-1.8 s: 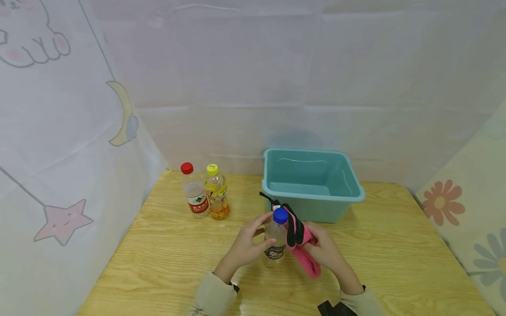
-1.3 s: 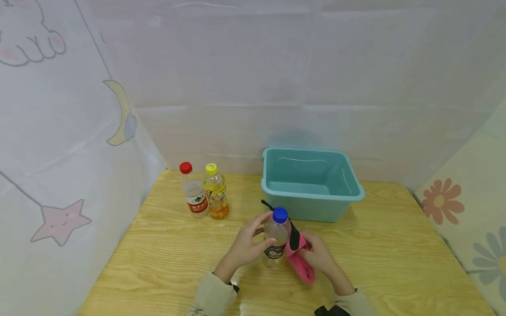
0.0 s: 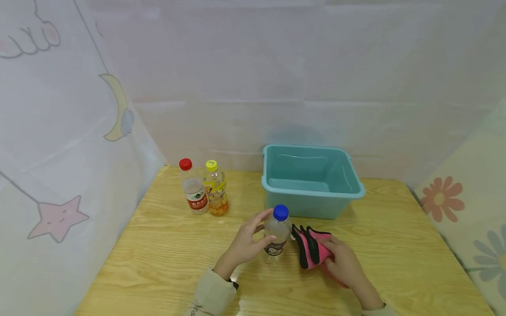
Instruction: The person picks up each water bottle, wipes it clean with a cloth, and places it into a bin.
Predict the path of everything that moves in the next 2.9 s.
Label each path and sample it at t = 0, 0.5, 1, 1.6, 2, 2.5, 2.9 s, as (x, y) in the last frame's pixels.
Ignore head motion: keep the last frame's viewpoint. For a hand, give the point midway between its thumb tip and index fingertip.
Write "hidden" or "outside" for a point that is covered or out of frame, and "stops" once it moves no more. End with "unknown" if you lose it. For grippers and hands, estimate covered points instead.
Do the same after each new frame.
clear bottle with blue cap: (277, 235) (277, 235) (280, 233) (283, 217) (290, 203) (296, 181) (310, 165)
left hand: (280, 224) (281, 224) (283, 222) (285, 204) (291, 191) (297, 168) (310, 154)
right hand: (327, 252) (324, 261) (334, 243) (367, 197) (367, 192) (358, 192) (357, 192)

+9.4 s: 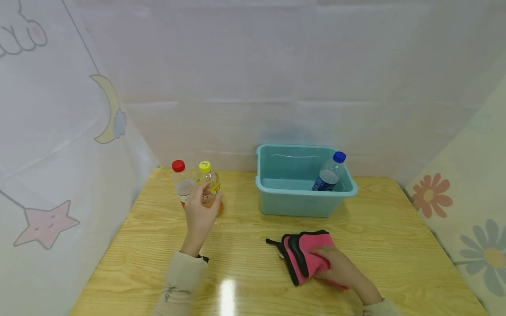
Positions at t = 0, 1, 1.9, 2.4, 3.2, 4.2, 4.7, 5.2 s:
pink cloth with black trim: (311, 256) (312, 256) (312, 255) (317, 253) (319, 245) (310, 233) (307, 234) (305, 235)
yellow-capped tea bottle: (210, 189) (211, 189) (217, 193) (225, 200) (248, 214) (274, 230) (277, 235) (278, 235)
left hand: (220, 189) (213, 178) (221, 182) (228, 190) (252, 203) (279, 220) (285, 226) (286, 226)
right hand: (317, 266) (317, 264) (320, 260) (327, 252) (329, 242) (321, 232) (316, 233) (310, 233)

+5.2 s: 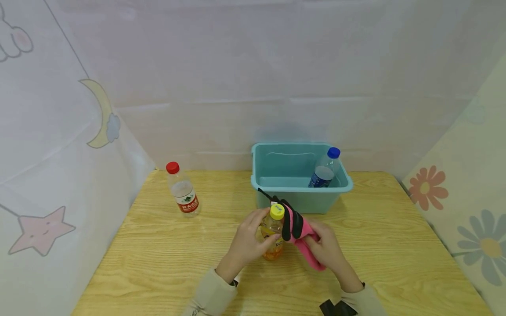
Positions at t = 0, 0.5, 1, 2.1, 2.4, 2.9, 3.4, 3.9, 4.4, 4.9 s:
pink cloth with black trim: (301, 233) (299, 235) (295, 246) (294, 251) (299, 243) (304, 236) (300, 229) (296, 230) (294, 241) (292, 247)
right hand: (306, 230) (304, 235) (299, 242) (299, 241) (305, 240) (313, 234) (309, 229) (302, 229) (298, 235) (296, 236)

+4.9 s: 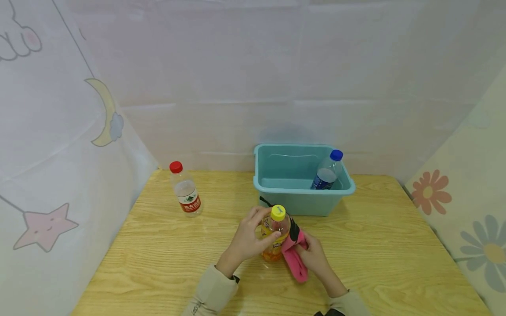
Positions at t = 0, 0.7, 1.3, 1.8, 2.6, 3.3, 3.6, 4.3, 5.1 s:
pink cloth with black trim: (293, 248) (293, 252) (302, 242) (305, 233) (302, 225) (297, 228) (296, 232) (295, 246) (293, 253)
right hand: (298, 238) (297, 241) (308, 238) (315, 231) (311, 223) (303, 224) (301, 228) (297, 236) (294, 244)

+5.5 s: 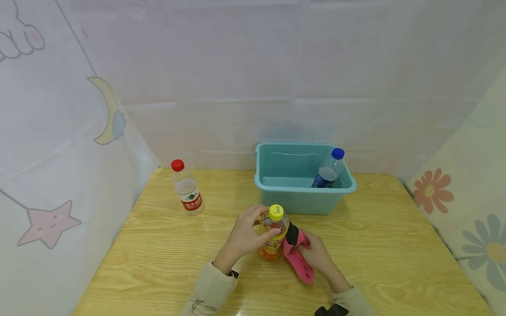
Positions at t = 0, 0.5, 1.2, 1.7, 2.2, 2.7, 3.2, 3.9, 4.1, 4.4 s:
pink cloth with black trim: (296, 250) (299, 241) (299, 234) (298, 239) (296, 245) (291, 253) (289, 256) (288, 258) (289, 255) (293, 248)
right hand: (300, 241) (306, 236) (306, 232) (303, 234) (300, 238) (295, 243) (293, 245) (291, 247) (294, 246) (301, 243)

